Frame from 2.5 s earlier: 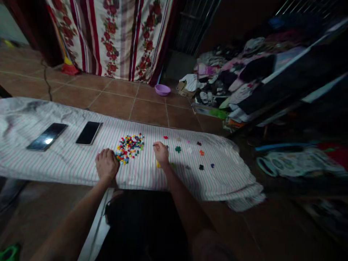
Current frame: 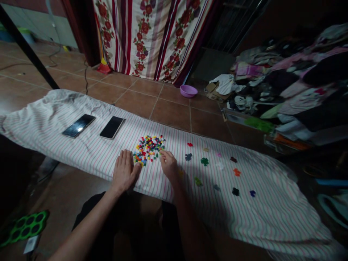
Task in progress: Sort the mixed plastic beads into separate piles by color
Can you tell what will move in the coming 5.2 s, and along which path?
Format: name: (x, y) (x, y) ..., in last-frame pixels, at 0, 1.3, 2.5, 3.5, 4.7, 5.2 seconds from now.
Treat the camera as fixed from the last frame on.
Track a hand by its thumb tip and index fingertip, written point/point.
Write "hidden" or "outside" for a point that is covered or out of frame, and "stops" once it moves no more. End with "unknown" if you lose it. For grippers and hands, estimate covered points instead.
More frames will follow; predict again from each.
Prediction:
pile of mixed colored beads: (148, 149) (156, 148) (154, 150) (155, 153) (150, 150) (151, 150)
left hand: (138, 164)/(131, 152) (153, 145)/(156, 141) (150, 143)/(155, 137) (153, 148)/(158, 147) (143, 149)/(149, 145) (149, 156)/(153, 154)
right hand: (163, 157)/(158, 152) (162, 150)/(155, 146) (162, 147)/(154, 141) (163, 148)/(156, 142) (160, 150)/(156, 146) (161, 153)/(156, 150)

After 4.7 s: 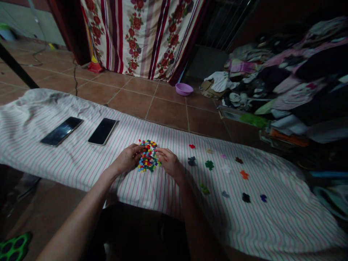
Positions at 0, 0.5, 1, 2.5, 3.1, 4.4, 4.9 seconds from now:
lime green bead: hidden hidden hidden (162, 159) (196, 168) (203, 183) hidden
left hand: (139, 155)/(146, 149) (147, 163)/(151, 161) (144, 160)/(150, 160) (151, 160)/(153, 160) (154, 161)/(155, 160) (151, 156)/(153, 154) (125, 151)/(127, 149)
right hand: (159, 155)/(154, 151) (160, 158)/(155, 155) (158, 158)/(152, 156) (163, 158)/(162, 163) (198, 171)/(195, 173) (210, 189)/(201, 184) (207, 183)/(201, 181)

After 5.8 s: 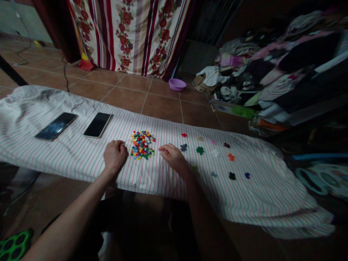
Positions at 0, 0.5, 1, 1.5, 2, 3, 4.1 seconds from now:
dark green bead: hidden (150, 147) (153, 148) (181, 142) (206, 152) (205, 153) (205, 155)
left hand: (122, 145)/(123, 144) (127, 146)/(129, 147) (131, 147)/(130, 148) (131, 146)/(130, 149) (131, 146)/(130, 149) (131, 146)/(130, 149) (145, 156)/(145, 155)
right hand: (163, 153)/(159, 152) (156, 153)/(149, 151) (153, 152)/(152, 152) (183, 147)/(178, 143) (208, 156)/(204, 152) (207, 155)/(204, 150) (154, 156)/(151, 156)

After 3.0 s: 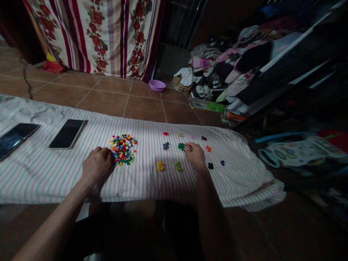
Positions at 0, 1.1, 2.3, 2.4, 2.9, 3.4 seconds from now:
lime green bead: hidden (134, 156) (138, 157) (140, 157) (176, 157) (179, 164)
left hand: (109, 152)/(110, 155) (126, 161)/(126, 159) (129, 160)/(129, 160) (130, 159)/(129, 158) (132, 160)/(127, 144) (140, 146)/(134, 134)
right hand: (187, 150)/(184, 145) (136, 158)/(134, 159) (141, 160)/(137, 159) (144, 160)/(139, 159) (182, 161)/(176, 159) (182, 169)/(181, 168)

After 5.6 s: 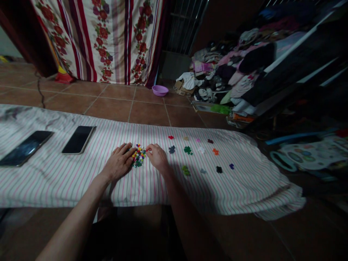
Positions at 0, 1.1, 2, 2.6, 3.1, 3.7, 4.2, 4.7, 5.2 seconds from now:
red bead: (146, 152) (175, 137) (173, 137) hidden hidden hidden hidden hidden hidden
orange bead: hidden hidden hidden hidden hidden hidden (131, 154) (158, 142) (168, 141)
left hand: (131, 157)/(136, 149) (131, 158)/(133, 150) (131, 167)/(126, 145) (125, 165)/(129, 152) (121, 166)/(126, 153) unknown
right hand: (148, 152)/(145, 151) (178, 139)/(174, 138) (175, 136)/(171, 134) (137, 157)/(133, 157) (135, 157)/(133, 156) (134, 159)/(132, 160) (135, 157)/(130, 158) (161, 143)/(157, 142) (168, 142)/(167, 141)

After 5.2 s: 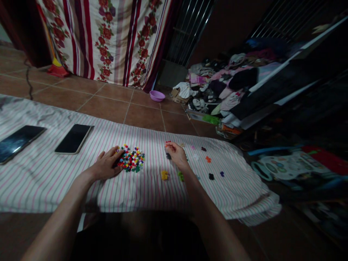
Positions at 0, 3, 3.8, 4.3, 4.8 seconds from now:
orange bead: (166, 146) (210, 162) hidden hidden hidden
left hand: (120, 166)/(123, 151) (116, 163)/(119, 162) unknown
right hand: (167, 147)/(165, 146) (210, 161)/(209, 161) (185, 153)/(182, 151) (142, 160)/(138, 161) (139, 160)/(139, 162)

